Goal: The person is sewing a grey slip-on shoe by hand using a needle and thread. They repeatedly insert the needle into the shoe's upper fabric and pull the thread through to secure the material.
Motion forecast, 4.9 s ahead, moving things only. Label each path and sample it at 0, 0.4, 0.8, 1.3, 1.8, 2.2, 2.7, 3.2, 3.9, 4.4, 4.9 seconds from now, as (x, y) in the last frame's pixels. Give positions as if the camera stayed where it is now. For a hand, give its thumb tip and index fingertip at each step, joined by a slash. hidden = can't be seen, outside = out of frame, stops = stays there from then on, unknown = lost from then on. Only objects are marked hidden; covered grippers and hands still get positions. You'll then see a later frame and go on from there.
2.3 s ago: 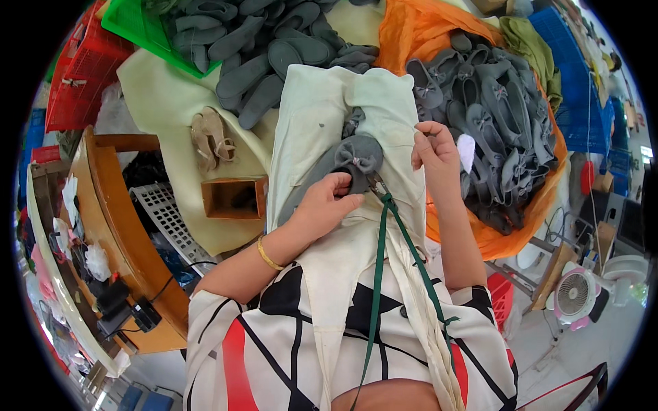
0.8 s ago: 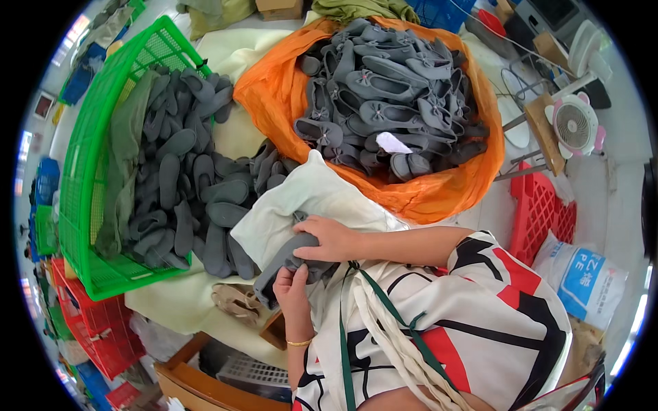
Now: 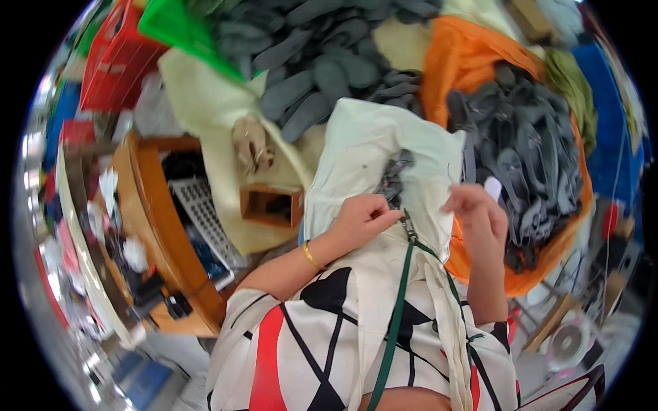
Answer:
sewing needle: hidden hidden hidden hidden hidden (337, 153) (330, 158) (320, 164) (376, 145) (375, 153) (381, 165)
length of thin grey thread: hidden hidden hidden hidden (308, 180) (287, 174) (269, 171) (298, 166) (351, 138) (352, 146) (351, 145)
left hand: (395, 215)/(381, 220) (363, 205)/(369, 214) (303, 182)/(329, 175) (311, 177)/(308, 175) (303, 175)/(303, 180) (279, 174)/(277, 178) (258, 183)/(256, 190) (284, 165)/(285, 174) (350, 165)/(361, 180) (340, 161)/(348, 172) (340, 155)/(350, 164)
right hand: (478, 202)/(454, 194) (351, 275)/(317, 247) (349, 188)/(345, 173) (341, 169)/(335, 164) (342, 173)/(336, 165) (336, 166)/(334, 162) (306, 182)/(299, 165) (337, 169)/(337, 172) (381, 136)/(381, 142) (383, 146)/(380, 153) (397, 160)/(392, 161)

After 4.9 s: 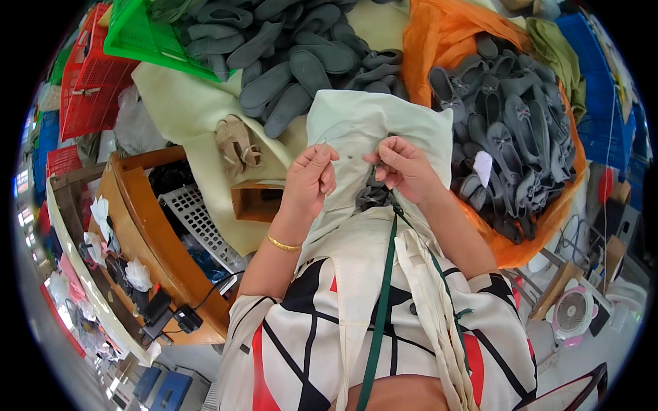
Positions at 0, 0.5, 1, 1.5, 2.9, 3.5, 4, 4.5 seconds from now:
left hand: (325, 150)/(335, 158) (367, 164)/(374, 161) (366, 163)/(370, 160) (365, 165)/(367, 163) (366, 162)/(370, 162) (367, 166)/(366, 163) (366, 163)/(371, 158) (366, 166)/(372, 162)
right hand: (384, 149)/(379, 150) (376, 150)/(374, 154) (371, 153)/(369, 155) (368, 154)/(366, 156) (378, 149)/(379, 150) (378, 152)/(380, 155) (384, 150)/(385, 154) (380, 150)/(378, 153)

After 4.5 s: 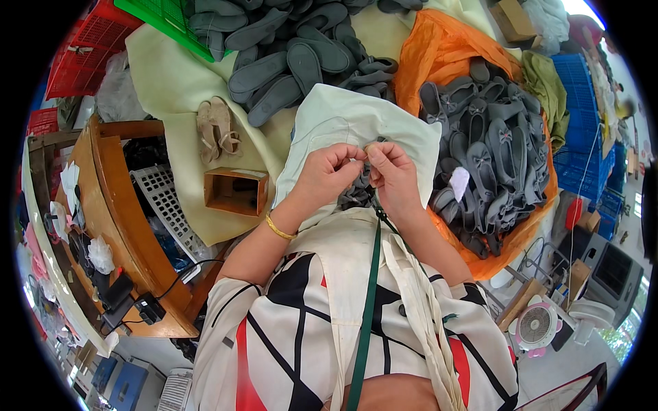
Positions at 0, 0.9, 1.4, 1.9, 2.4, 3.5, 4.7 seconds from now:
sewing needle: (366, 152) (358, 156) (360, 159) (359, 159) (357, 160) (352, 157) (356, 166)
length of thin grey thread: (331, 128) (329, 128) (332, 128) (335, 128) (338, 130) (341, 129) (318, 154)
left hand: (358, 164)/(364, 160) (354, 165)/(360, 164) (353, 168)/(357, 167) (354, 168)/(358, 167) (354, 172)/(355, 171) (344, 151)/(347, 153) (283, 147)/(290, 154)
right hand: (375, 150)/(373, 152) (367, 154)/(364, 156) (368, 156)/(365, 160) (369, 157)/(365, 160) (364, 162)/(366, 163) (361, 162)/(359, 162) (361, 167)/(360, 172)

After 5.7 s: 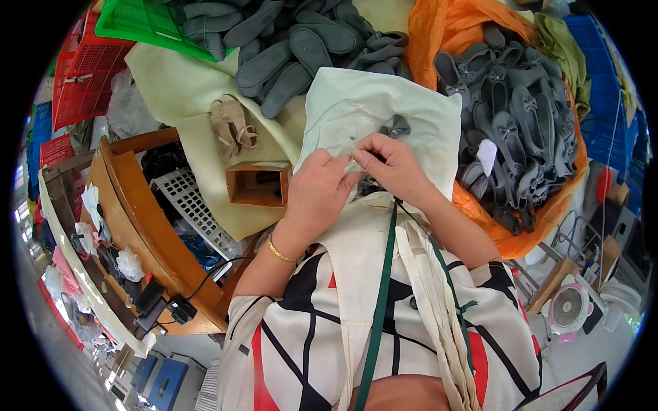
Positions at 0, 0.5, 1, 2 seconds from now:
length of thin grey thread: (333, 132) (335, 125) (335, 120) (334, 116)
left hand: (354, 175)/(350, 163) (336, 149)/(338, 145) (330, 140)/(335, 144) (336, 136)/(339, 141)

